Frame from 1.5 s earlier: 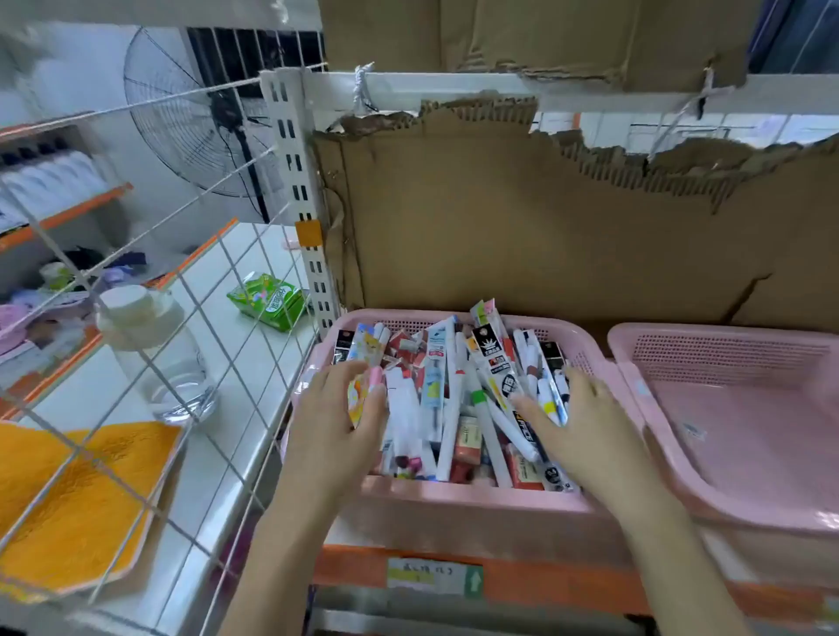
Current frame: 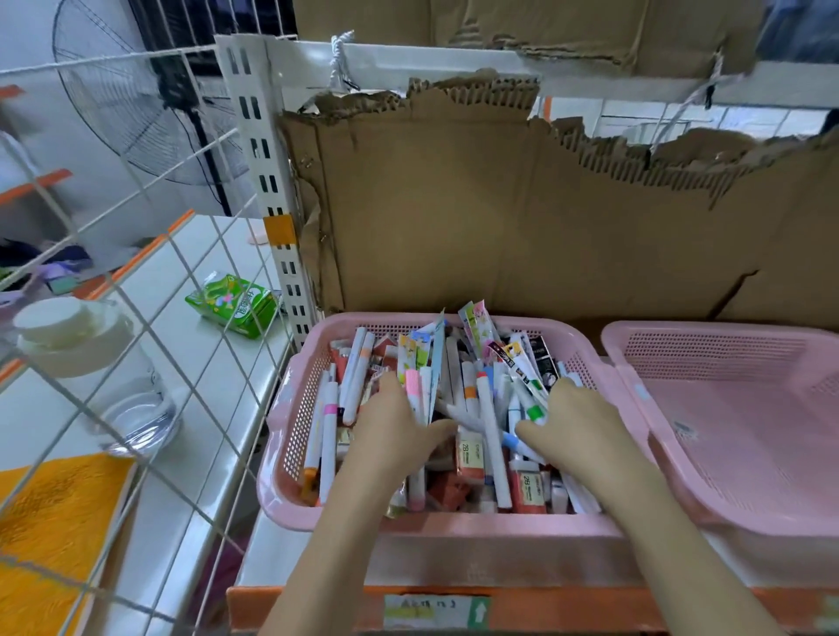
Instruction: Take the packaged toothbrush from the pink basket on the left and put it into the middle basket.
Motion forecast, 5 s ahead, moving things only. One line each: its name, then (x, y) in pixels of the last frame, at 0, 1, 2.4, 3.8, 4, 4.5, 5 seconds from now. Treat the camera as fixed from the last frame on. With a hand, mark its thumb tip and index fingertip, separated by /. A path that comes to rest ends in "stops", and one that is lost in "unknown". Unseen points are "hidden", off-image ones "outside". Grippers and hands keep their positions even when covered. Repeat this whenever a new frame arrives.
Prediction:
clear packet with blue print: hidden hidden hidden (704, 447) (690, 450) (688, 457) (688, 457)
black-and-white packet: (522, 374) (513, 380) outside (651, 395) (650, 399) (647, 425) (723, 367)
light blue packet: (435, 361) (450, 318) outside (689, 288) (685, 290) (684, 292) (773, 287)
yellow cartoon packets: (409, 367) (408, 328) (757, 313) (613, 301) (611, 302) (611, 300) (700, 291)
white marker bunch with pink cap: (417, 420) (414, 391) (768, 371) (635, 353) (632, 354) (630, 357) (706, 354)
white marker bunch with green bands: (531, 408) (540, 417) outside (706, 410) (710, 416) (706, 432) (779, 390)
left hand: (455, 413)/(402, 378) (454, 402)/(427, 362) (809, 340)/(808, 367) (671, 327)/(646, 335) (666, 331)/(642, 341) (671, 338)/(642, 343) (761, 339)/(716, 335)
right hand: (524, 416)/(550, 415) (529, 419)/(535, 410) (834, 439)/outside (697, 421)/(701, 422) (704, 440)/(702, 430) (704, 445)/(694, 440) (740, 385)/(742, 364)

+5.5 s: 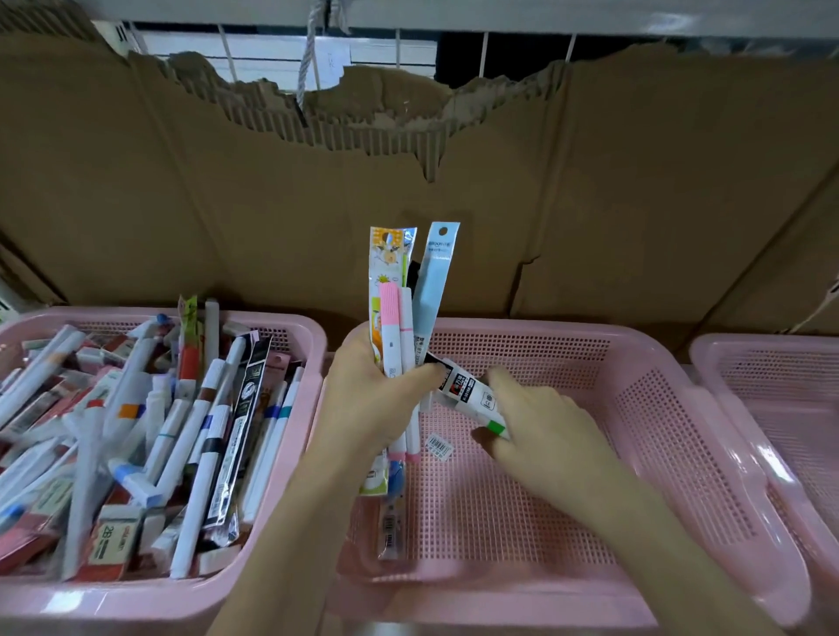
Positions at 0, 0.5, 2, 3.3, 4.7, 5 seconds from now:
black-and-white packet: (461, 388) (467, 384) (424, 376) (433, 481) stops
light blue packet: (431, 288) (416, 277) (359, 246) (495, 327) (365, 319) (478, 347)
yellow cartoon packets: (387, 288) (371, 277) (292, 244) (471, 302) (347, 295) (437, 324)
black packet with green emblem: (413, 275) (397, 269) (313, 240) hidden hidden hidden
white marker bunch with pink cap: (399, 365) (382, 352) (295, 318) (442, 341) (360, 362) (421, 389)
white marker bunch with green bands: (494, 425) (517, 418) (570, 402) (523, 406) (520, 354) (539, 347)
left hand: (439, 363)/(422, 350) (418, 353)/(409, 344) (329, 327)/(329, 326) (431, 365)/(426, 345) (384, 377)/(361, 353) (453, 419)/(423, 378)
right hand: (471, 420)/(482, 400) (486, 413)/(500, 408) (552, 425)/(561, 428) (514, 419)/(528, 416) (470, 328)/(482, 349) (481, 320)/(494, 341)

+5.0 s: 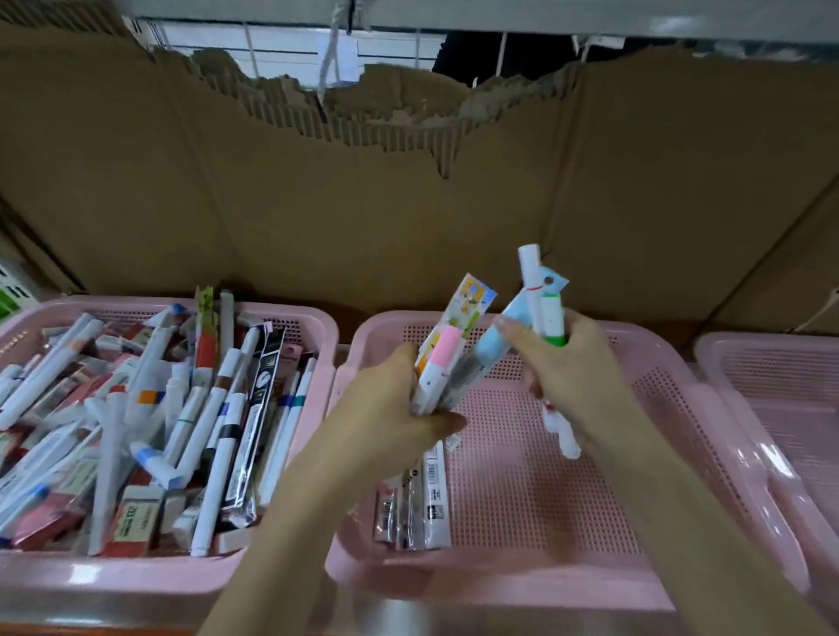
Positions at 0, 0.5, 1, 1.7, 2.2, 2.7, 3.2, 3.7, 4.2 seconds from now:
light blue packet: (498, 338) (454, 456) (452, 481) stops
yellow cartoon packets: (456, 317) (402, 309) (471, 345) (522, 355) (482, 460) (472, 468) stops
black packet with green emblem: hidden hidden hidden (406, 317) (417, 325) (435, 346) (499, 365) (550, 363) (497, 476)
white marker bunch with pink cap: (434, 380) (392, 375) (456, 402) (396, 392) (405, 395) (413, 404) (455, 410) (439, 408) (432, 399)
white marker bunch with green bands: (551, 341) (477, 390) (550, 350) (620, 302) (504, 379) (510, 392) (562, 357) (639, 327) (503, 400)
left hand: (465, 410)/(436, 370) (426, 374)/(396, 354) (502, 435)/(457, 408) (426, 381)/(414, 372) (432, 373)/(427, 362) (437, 393)/(430, 407) (483, 418)/(480, 396) (445, 417)/(439, 412) (467, 405)/(453, 417)
right hand: (494, 314)/(507, 335) (442, 411)/(455, 408) (484, 326)/(493, 354) (571, 288)/(587, 303) (469, 391)/(493, 387) (494, 408)/(507, 413) (495, 344)/(519, 362) (582, 305)/(607, 317) (492, 416)/(488, 397)

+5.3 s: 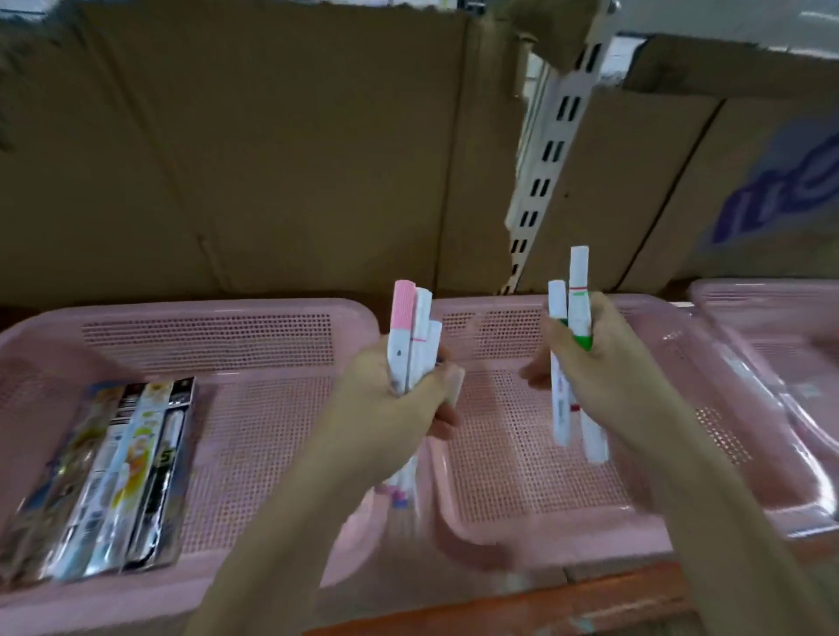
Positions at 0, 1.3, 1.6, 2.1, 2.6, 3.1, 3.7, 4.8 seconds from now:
white marker bunch with pink cap: (412, 367) (363, 393) (356, 397) (390, 379) (510, 366) (519, 373) (502, 439) (532, 467)
white marker bunch with green bands: (577, 354) (473, 450) (472, 456) (500, 478) stops
small red eraser: (450, 384) hidden hidden hidden hidden hidden hidden (458, 369)
left hand: (451, 360)/(452, 353) (395, 346)/(395, 379) (388, 344)/(388, 376) (426, 337)/(415, 378) (533, 374)/(518, 370) (519, 401)/(521, 389) (524, 375)/(515, 418) (480, 351)/(490, 353)
right hand: (542, 315)/(545, 324) (475, 413)/(491, 421) (468, 409)/(479, 397) (464, 409)/(444, 397) (567, 301)/(538, 323) (559, 304)/(555, 325) (526, 382)/(513, 373) (519, 415)/(495, 366)

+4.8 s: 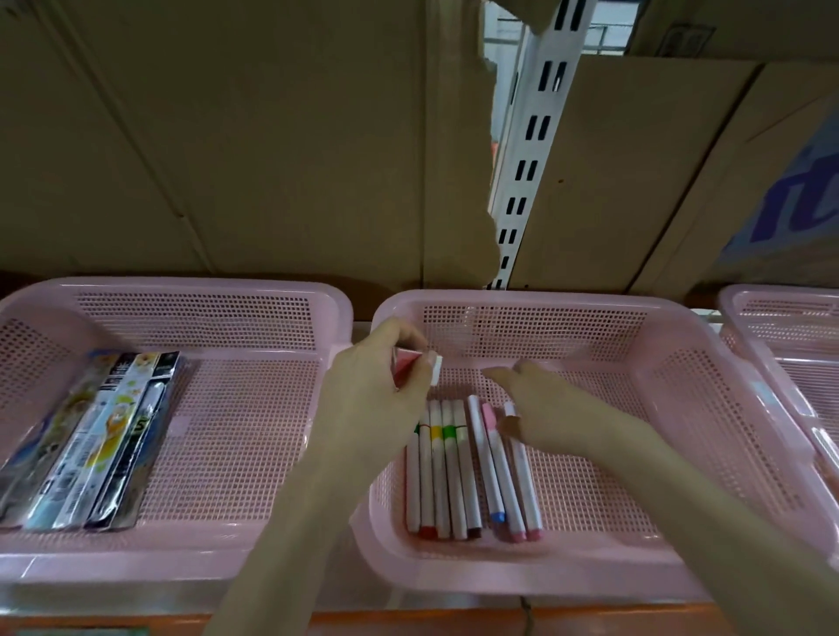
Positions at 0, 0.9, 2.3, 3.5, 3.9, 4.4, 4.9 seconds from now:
small red eraser: (416, 367) (608, 375) outside hidden hidden hidden hidden
left hand: (436, 350)/(440, 353) (649, 380)/(643, 357) outside outside outside outside outside
right hand: (494, 421)/(478, 366) (743, 364)/(717, 336) outside (23, 497)/(47, 458) outside outside outside

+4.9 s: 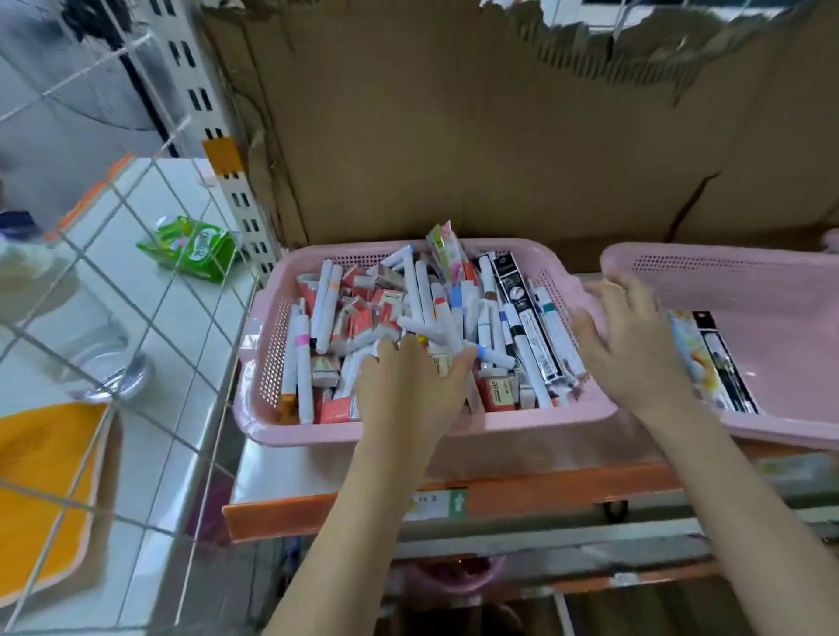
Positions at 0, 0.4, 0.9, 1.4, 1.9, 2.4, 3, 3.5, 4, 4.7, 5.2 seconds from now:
white marker bunch with orange accents: (430, 321) (430, 321) (435, 317) (429, 312) (418, 291) (415, 290) (419, 291) (447, 253) (654, 240) (643, 253) (619, 234)
bunch of markers with pink and black packets: (527, 328) (527, 328) (507, 304) (507, 303) (509, 295) (514, 286) (495, 300) (523, 278) (723, 211) (767, 218) (704, 268)
left hand: (472, 344)/(418, 365) (476, 336)/(421, 350) (466, 326)/(424, 354) (464, 340)/(435, 343) (453, 317)/(444, 320) (443, 309)/(440, 310) (440, 312)/(409, 270) (462, 275)/(464, 294) (703, 258)/(707, 287) (695, 277)/(685, 287) (683, 243)/(667, 244)
right hand: (573, 304)/(584, 287) (588, 315)/(595, 295) (495, 321)/(531, 283) (512, 332)/(521, 327) (508, 325)/(521, 304) (515, 314)/(531, 318) (506, 333)/(511, 318) (517, 293)/(536, 304) (717, 238)/(712, 261) (768, 246)/(779, 242) (725, 297)/(730, 285)

